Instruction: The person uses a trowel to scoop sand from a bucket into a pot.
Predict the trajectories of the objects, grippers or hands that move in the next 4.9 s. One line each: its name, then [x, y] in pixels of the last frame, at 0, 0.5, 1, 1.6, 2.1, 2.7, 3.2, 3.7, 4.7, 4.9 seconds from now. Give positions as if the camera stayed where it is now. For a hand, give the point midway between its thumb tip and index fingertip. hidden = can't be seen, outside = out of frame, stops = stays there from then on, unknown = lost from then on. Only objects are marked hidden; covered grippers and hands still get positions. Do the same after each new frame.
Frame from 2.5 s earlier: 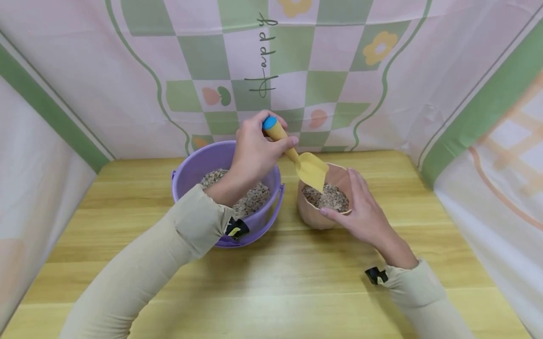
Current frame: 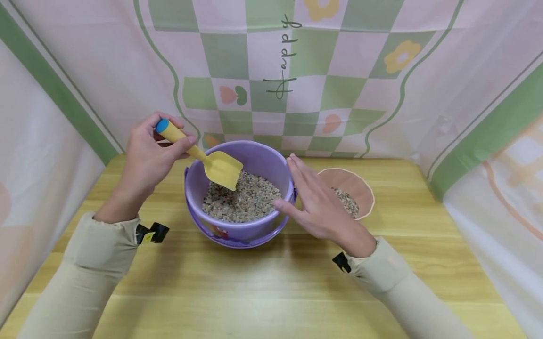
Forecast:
yellow toy trowel with blue cap: [204, 158] [201, 156] [201, 156] [203, 154] [207, 154] [208, 160] [207, 163] [214, 171] [218, 174] [221, 175]
left hand: [202, 134] [203, 130] [210, 132] [217, 132] [221, 134] [219, 142] [216, 143] [218, 150] [223, 154] [224, 154]

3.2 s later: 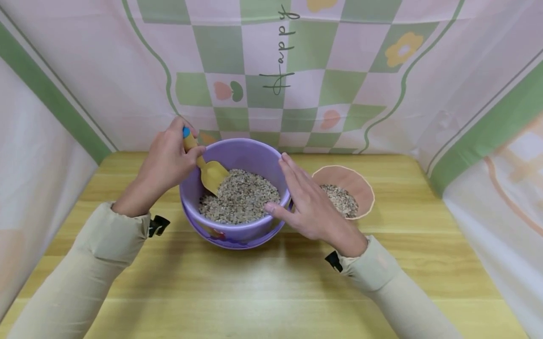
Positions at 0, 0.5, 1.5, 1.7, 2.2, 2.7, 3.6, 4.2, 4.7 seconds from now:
yellow toy trowel with blue cap: [202, 163] [209, 171] [214, 174] [217, 175] [223, 174] [228, 175] stops
left hand: [211, 142] [213, 149] [219, 153] [219, 153] [221, 151] [223, 151] [222, 150] stops

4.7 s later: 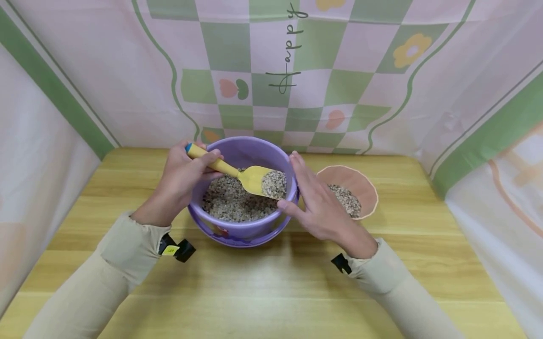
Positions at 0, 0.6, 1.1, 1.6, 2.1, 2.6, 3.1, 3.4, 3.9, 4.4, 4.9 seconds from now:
yellow toy trowel with blue cap: [237, 173] [235, 175] [232, 170] [232, 162] [247, 158] [270, 158] [292, 161] [298, 163] [312, 167] [325, 168] [323, 169]
left hand: [224, 151] [221, 152] [213, 147] [212, 140] [227, 134] [251, 133] [277, 133] [289, 135] [313, 140] [334, 143] [330, 143]
right hand: [296, 176] [338, 167] [350, 176] [357, 184] [363, 187] [369, 191] stops

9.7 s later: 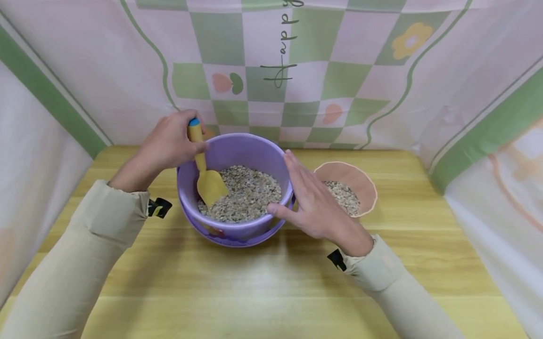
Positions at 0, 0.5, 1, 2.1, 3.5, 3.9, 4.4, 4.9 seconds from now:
yellow toy trowel with blue cap: [202, 167] [206, 173] [211, 174] [218, 176] [229, 171] stops

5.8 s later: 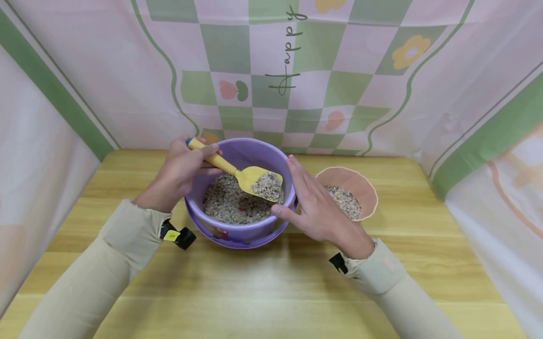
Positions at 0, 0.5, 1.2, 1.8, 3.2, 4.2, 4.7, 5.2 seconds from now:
yellow toy trowel with blue cap: [235, 171] [233, 168] [234, 163] [245, 152] [297, 156] [311, 158] [326, 164] [324, 162]
left hand: [223, 145] [219, 141] [218, 137] [228, 125] [288, 124] [317, 126] [342, 135] [335, 129]

